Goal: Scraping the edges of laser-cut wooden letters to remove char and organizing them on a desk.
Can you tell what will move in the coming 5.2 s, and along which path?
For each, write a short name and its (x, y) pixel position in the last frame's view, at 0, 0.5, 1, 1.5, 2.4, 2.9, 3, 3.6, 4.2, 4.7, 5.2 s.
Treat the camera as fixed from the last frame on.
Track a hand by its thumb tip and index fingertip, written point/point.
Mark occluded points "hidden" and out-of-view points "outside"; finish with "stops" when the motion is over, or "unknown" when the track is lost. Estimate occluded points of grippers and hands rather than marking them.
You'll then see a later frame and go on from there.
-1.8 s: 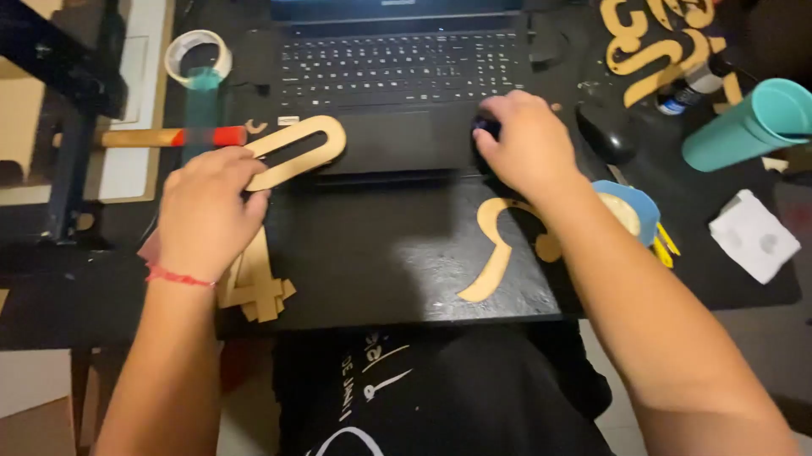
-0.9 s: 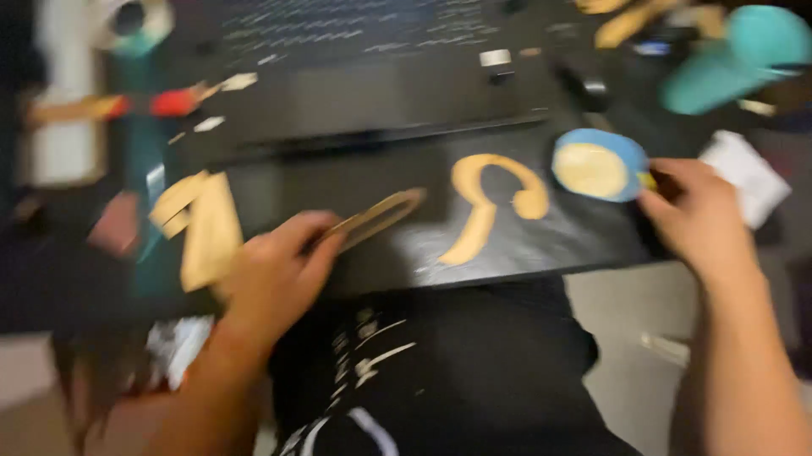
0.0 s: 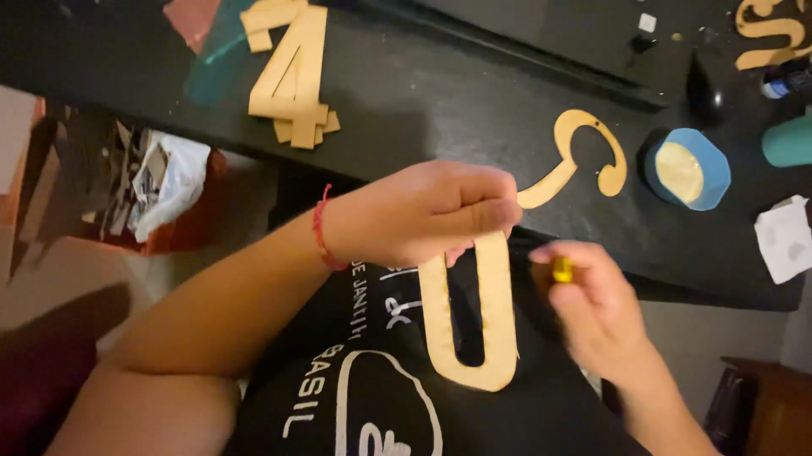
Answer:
wooden number 0: (467, 304) (415, 321) (427, 304) (433, 281) (503, 184) (566, 154) (573, 154) outside (617, 101) (639, 135) (637, 139)
yellow utility knife: (562, 269) (479, 268) (483, 309) (501, 343) (595, 112) (650, 231) (662, 233) (747, 192) (810, 190) (723, 164) (669, 257)
left hand: (516, 211)/(479, 238) (445, 222)/(417, 240) (457, 210)/(433, 229) (445, 186)/(434, 212) (553, 61)/(495, 94) outside (454, 41)/outside (631, 97)/(605, 141) (601, 156)/(646, 131) (616, 161)/(617, 133) (602, 174)/(612, 141)
right hand: (559, 289)/(540, 256) (489, 280)/(479, 265) (492, 318)/(482, 302) (502, 350)/(490, 334) (571, 97)/(573, 147) (606, 209)/(589, 219) (625, 216)/(596, 212) (657, 166)/(640, 159) (724, 152)/(708, 194) (693, 149)/(668, 175) (687, 188)/(690, 204)

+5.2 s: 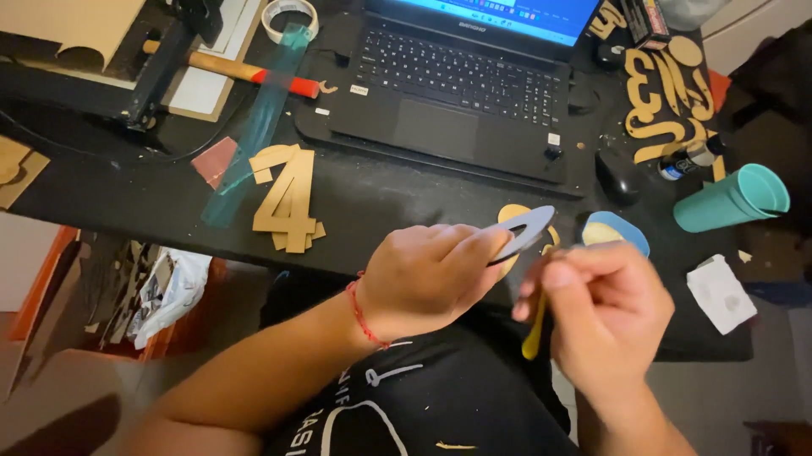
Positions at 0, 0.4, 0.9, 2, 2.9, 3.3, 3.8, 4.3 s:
wooden number 0: (518, 236) (494, 246) (476, 221) (540, 242) (548, 201) (563, 214) (521, 259) (512, 297)
yellow utility knife: (538, 317) (529, 318) (574, 287) (490, 350) (530, 336) (574, 307) (519, 375) hidden
left hand: (501, 261)/(502, 238) (494, 286)/(505, 247) (505, 249)/(496, 243) (520, 295)/(583, 188) (512, 186)/(508, 212) (520, 230)/(547, 216) (502, 218)/(499, 212) (484, 205)/(505, 248)
right hand: (554, 266)/(561, 277) (550, 274)/(554, 289) (545, 262)/(555, 278) (511, 281)/(513, 326) (601, 273)/(525, 316) (566, 274)/(569, 285) (534, 282)/(509, 277) (557, 278)/(541, 282)

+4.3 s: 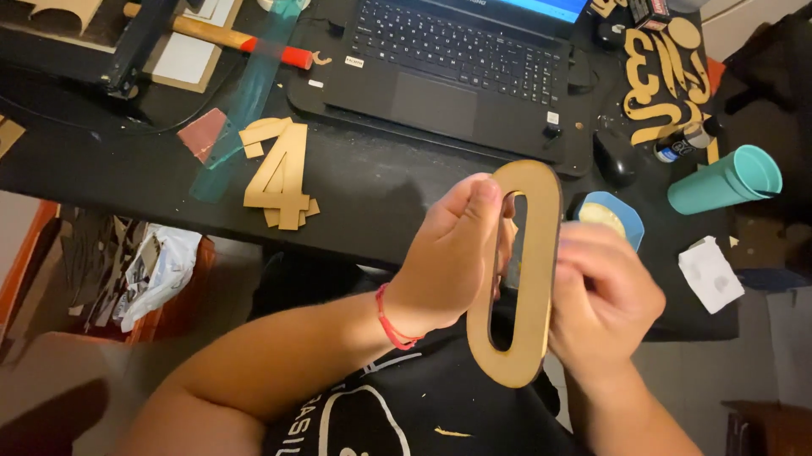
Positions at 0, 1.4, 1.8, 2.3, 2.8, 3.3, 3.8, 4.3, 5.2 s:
wooden number 0: (515, 272) (502, 259) (488, 246) (475, 280) (446, 280) (432, 278) (407, 234) (447, 214) (387, 213)
yellow utility knife: hidden hidden hidden (523, 242) (490, 307) (473, 339) (461, 377) (459, 305) (435, 280)
left hand: (488, 178)/(508, 223) (489, 178)/(498, 216) (471, 168)/(480, 210) (472, 186)/(481, 245) (465, 196)/(479, 233) (440, 189)/(455, 237) (398, 154)/(407, 199) (405, 160)/(445, 152) (315, 191)/(268, 166)
right hand: (561, 253)/(544, 257) (561, 227)/(535, 221) (529, 308)/(497, 297) (546, 213)/(568, 210) (465, 308)/(472, 317) (477, 345)/(479, 340) (471, 379)/(465, 372) (480, 268)/(461, 267) (409, 211)/(418, 215)

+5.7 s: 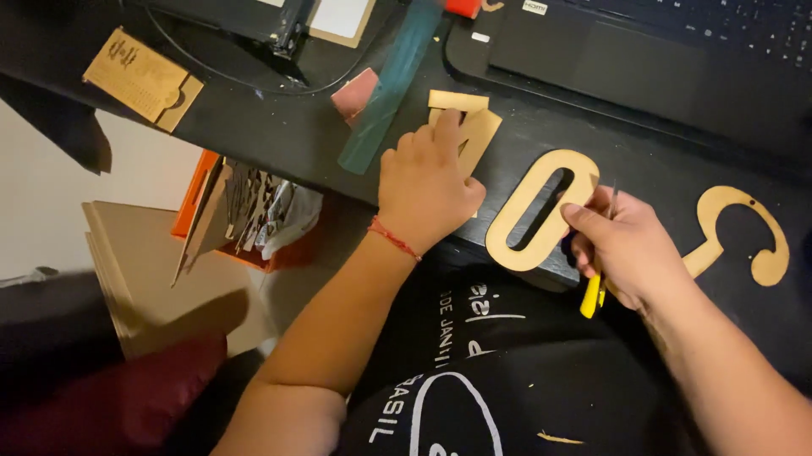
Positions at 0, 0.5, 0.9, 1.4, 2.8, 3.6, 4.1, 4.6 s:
wooden number 0: (542, 210) (540, 208) (542, 207) (511, 162) (444, 151) stops
yellow utility knife: (596, 281) (591, 281) (589, 282) (572, 234) (548, 183) stops
wooden number 4: (472, 139) (470, 111) (476, 127) (468, 150) (595, 174) (595, 174) hidden hidden
curly wooden letter: (733, 232) (733, 232) (733, 232) (733, 232) (733, 232) (751, 243) (664, 237) (668, 232)
left hand: (459, 182)/(453, 123) (467, 143)/(446, 111) (477, 153)/(450, 105) (465, 210)/(434, 160) (473, 215)/(454, 219) (693, 317)/(704, 280) (581, 252)/(591, 250) (609, 255)/(596, 255)
right hand: (566, 207)/(570, 210) (564, 207)/(572, 207) (567, 206)/(577, 213) (540, 157)/(547, 158) outside outside outside outside

